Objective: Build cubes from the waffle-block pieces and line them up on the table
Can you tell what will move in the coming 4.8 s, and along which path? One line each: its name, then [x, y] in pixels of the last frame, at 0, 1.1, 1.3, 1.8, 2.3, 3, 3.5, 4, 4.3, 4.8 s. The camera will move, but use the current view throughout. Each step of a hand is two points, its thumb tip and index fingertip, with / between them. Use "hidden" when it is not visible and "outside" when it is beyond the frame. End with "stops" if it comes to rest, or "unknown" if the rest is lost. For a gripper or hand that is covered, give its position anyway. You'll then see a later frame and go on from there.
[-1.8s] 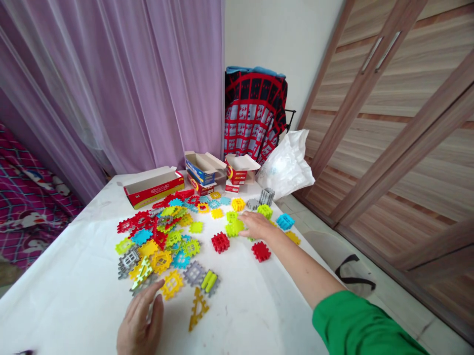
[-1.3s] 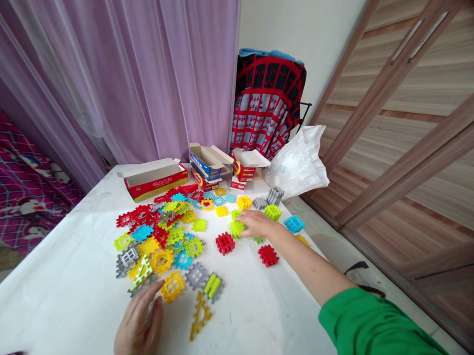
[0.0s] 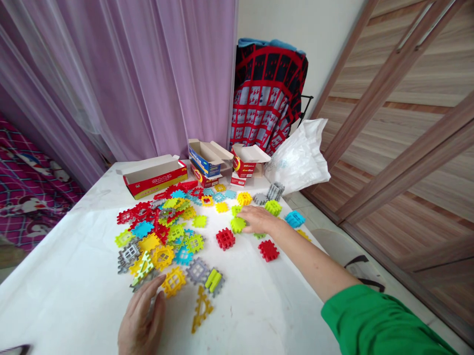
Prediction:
lime solid square waffle tile: [200, 221] [200, 221] [200, 221] [200, 220] [176, 265] [198, 257] [239, 222] stops
left hand: [160, 297]/[163, 280] [151, 279]/[155, 264] [147, 272]/[150, 259] [148, 274]/[151, 262] [163, 279]/[167, 274] [171, 286]/[176, 289] [162, 287]/[166, 278] stops
right hand: [244, 231]/[238, 221] [213, 223]/[210, 219] [201, 231]/[203, 221] [205, 220]/[205, 224] [182, 251]/[172, 253] [205, 268]/[199, 246] [245, 230]/[238, 215] [244, 230]/[237, 216] [244, 231]/[236, 217] [246, 224]/[238, 211]

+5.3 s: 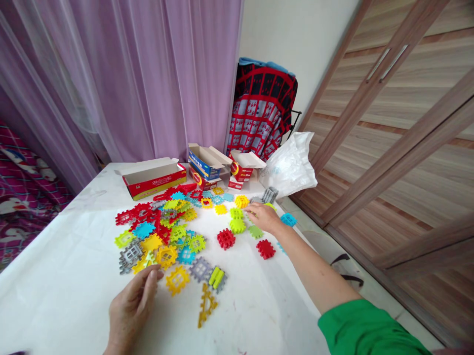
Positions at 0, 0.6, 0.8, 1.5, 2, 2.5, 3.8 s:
lime window waffle tile: [178, 233] [178, 233] [178, 233] [181, 238] [168, 260] [178, 266] [243, 252]
left hand: [156, 275]/[156, 272] [123, 270]/[129, 267] [123, 269]/[130, 266] [136, 265]/[141, 262] [160, 269]/[162, 262] [166, 273]/[168, 267] [161, 278]/[160, 275]
right hand: [248, 214]/[243, 212] [226, 231]/[220, 231] [197, 240]/[190, 236] [187, 235]/[182, 229] [178, 256]/[173, 251] [181, 283]/[184, 256] [245, 263]/[251, 251]

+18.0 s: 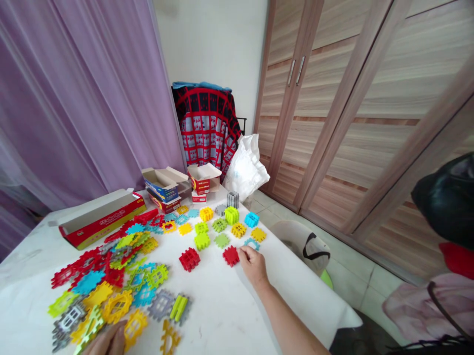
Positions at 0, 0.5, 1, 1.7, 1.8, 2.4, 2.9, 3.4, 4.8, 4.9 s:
lime waffle tile with rounded opening: [157, 276] [157, 276] [157, 276] [157, 276] [157, 276] [157, 276] [137, 280] [169, 284] [180, 303] [184, 299]
right hand: [239, 250]/[237, 256] [237, 265]/[233, 270] [234, 281]/[231, 286] [218, 290]/[217, 293] [216, 289]/[214, 293] [201, 288]/[199, 293] [199, 289]/[198, 295] [185, 300]/[185, 269] [186, 314]/[178, 294] [193, 306]/[185, 285]

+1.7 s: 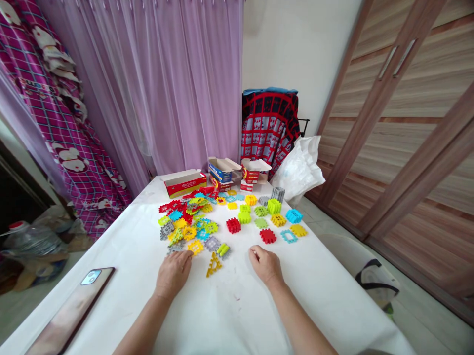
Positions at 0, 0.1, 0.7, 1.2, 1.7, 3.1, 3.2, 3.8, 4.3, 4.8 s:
lime waffle tile with rounded opening: [211, 227] [211, 227] [211, 227] [201, 221] [219, 231] [225, 244] [228, 242] [278, 197] [275, 202] [274, 203]
left hand: [189, 258]/[192, 257] [189, 258]/[193, 257] [211, 234]/[210, 225] [209, 224]/[209, 227] [213, 229]/[213, 236] [224, 236]/[221, 243] [221, 233]/[222, 241] [215, 238]/[216, 241] [217, 237]/[217, 242] [219, 237]/[218, 242]
right hand: [252, 251]/[250, 255] [250, 249]/[248, 253] [239, 244]/[237, 248] [238, 243]/[236, 248] [228, 245]/[232, 225] [228, 252]/[225, 238] [233, 250]/[229, 235] [284, 201]/[277, 193] [280, 203]/[273, 200] [280, 209]/[270, 200]

